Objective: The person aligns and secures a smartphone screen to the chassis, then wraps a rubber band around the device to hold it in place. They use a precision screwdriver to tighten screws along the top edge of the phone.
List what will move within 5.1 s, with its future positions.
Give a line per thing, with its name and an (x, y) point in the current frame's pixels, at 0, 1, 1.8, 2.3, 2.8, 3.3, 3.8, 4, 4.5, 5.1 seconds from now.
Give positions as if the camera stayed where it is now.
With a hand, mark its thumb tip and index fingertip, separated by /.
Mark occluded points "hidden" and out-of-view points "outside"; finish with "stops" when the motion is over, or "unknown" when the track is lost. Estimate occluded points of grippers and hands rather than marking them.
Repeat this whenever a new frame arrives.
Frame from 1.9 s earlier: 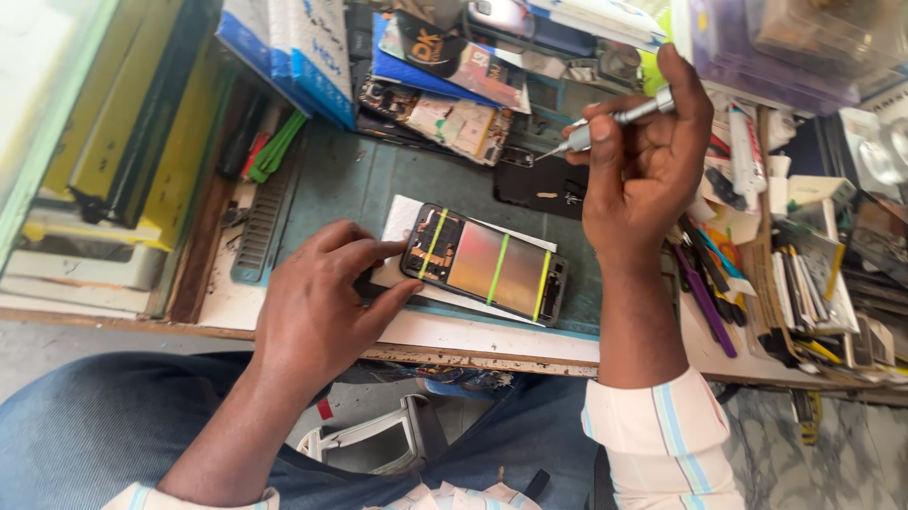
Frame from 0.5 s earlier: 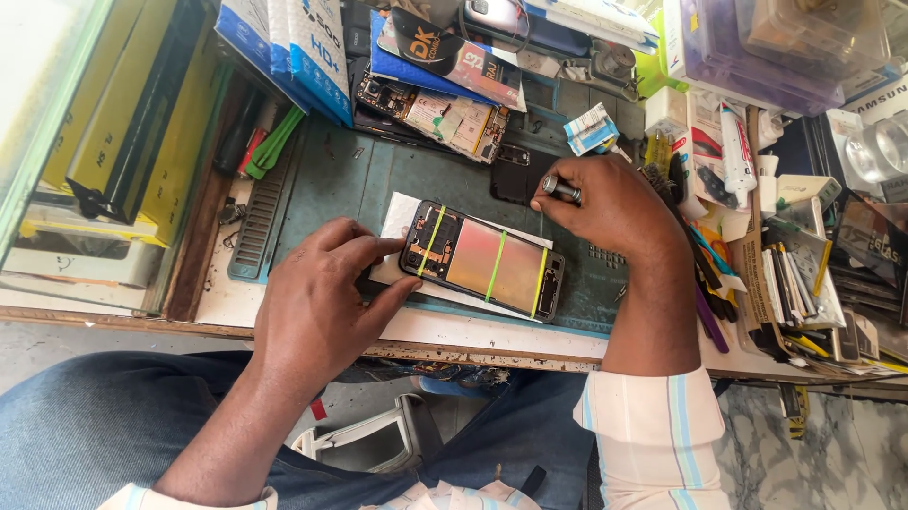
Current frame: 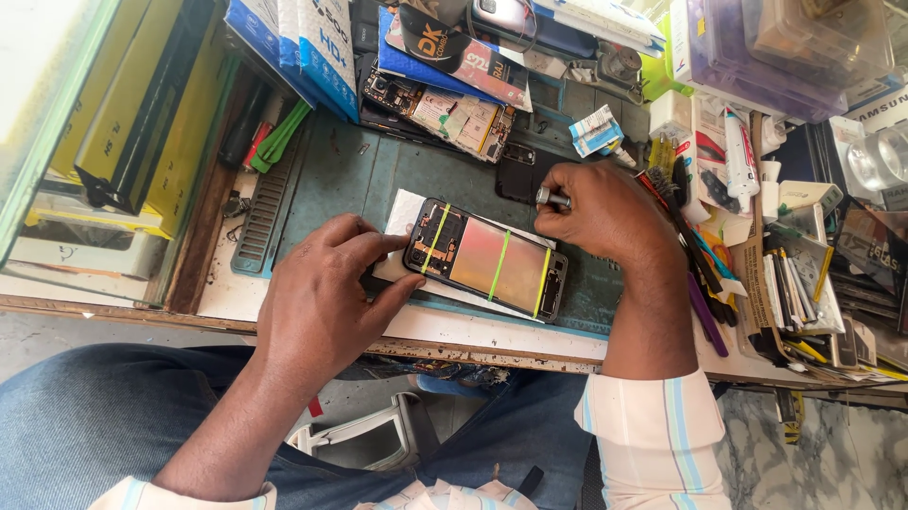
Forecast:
silver precision screwdriver: (555, 200) (484, 262) (522, 231) (523, 223) (509, 227) (500, 236) (493, 242) (492, 243) (490, 239) (493, 251)
left hand: (411, 281)/(396, 249) (440, 256)/(438, 264) (430, 245)/(438, 248) (435, 249)/(443, 250) (408, 258)/(410, 244) (414, 272)/(413, 262) (426, 289)/(427, 268) (448, 304)/(442, 271) (443, 305)/(434, 271) (446, 306)/(438, 264)
right hand: (545, 218)/(551, 197) (446, 284)/(468, 243) (463, 262)/(464, 237) (464, 244)/(470, 229) (486, 237)/(469, 232) (487, 250)/(464, 241) (484, 259)/(459, 242) (485, 257)/(456, 241) (483, 253)/(461, 234) (486, 261)/(455, 242)

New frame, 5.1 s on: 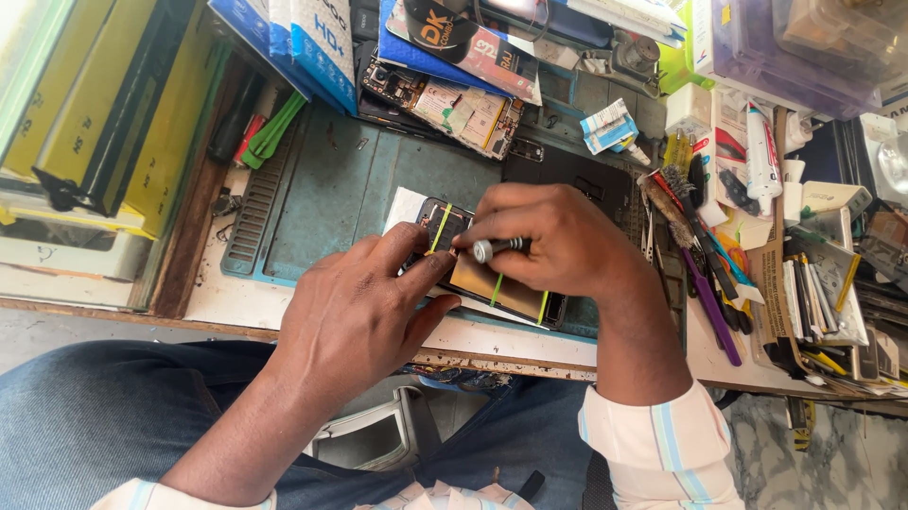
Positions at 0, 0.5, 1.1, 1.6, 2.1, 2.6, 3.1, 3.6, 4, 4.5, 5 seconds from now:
silver precision screwdriver: (499, 246) (605, 123) (660, 115) (652, 116) (655, 113) (507, 183) (492, 197) (496, 192) (495, 193) (497, 194) (494, 240)
right hand: (491, 257)/(460, 237) (577, 128)/(567, 138) (629, 105)/(636, 106) (623, 108)/(631, 103) (622, 113)/(643, 93) (486, 212)/(508, 164) (466, 225)/(493, 180) (470, 215)/(497, 176) (471, 213)/(498, 177) (475, 219)/(499, 179) (491, 254)/(465, 233)

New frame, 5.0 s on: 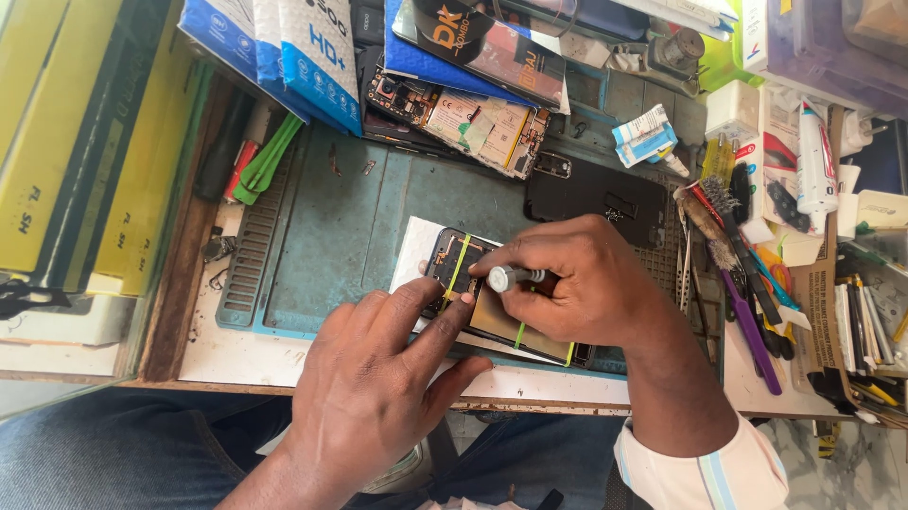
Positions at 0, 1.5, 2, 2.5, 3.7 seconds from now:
silver precision screwdriver: (516, 276) (528, 227) stops
left hand: (483, 370)/(461, 301) (482, 369)/(456, 298) (478, 360)/(454, 299) (465, 300)/(460, 283) (442, 297)/(460, 275)
right hand: (512, 291)/(484, 269) (524, 226)/(510, 217) stops

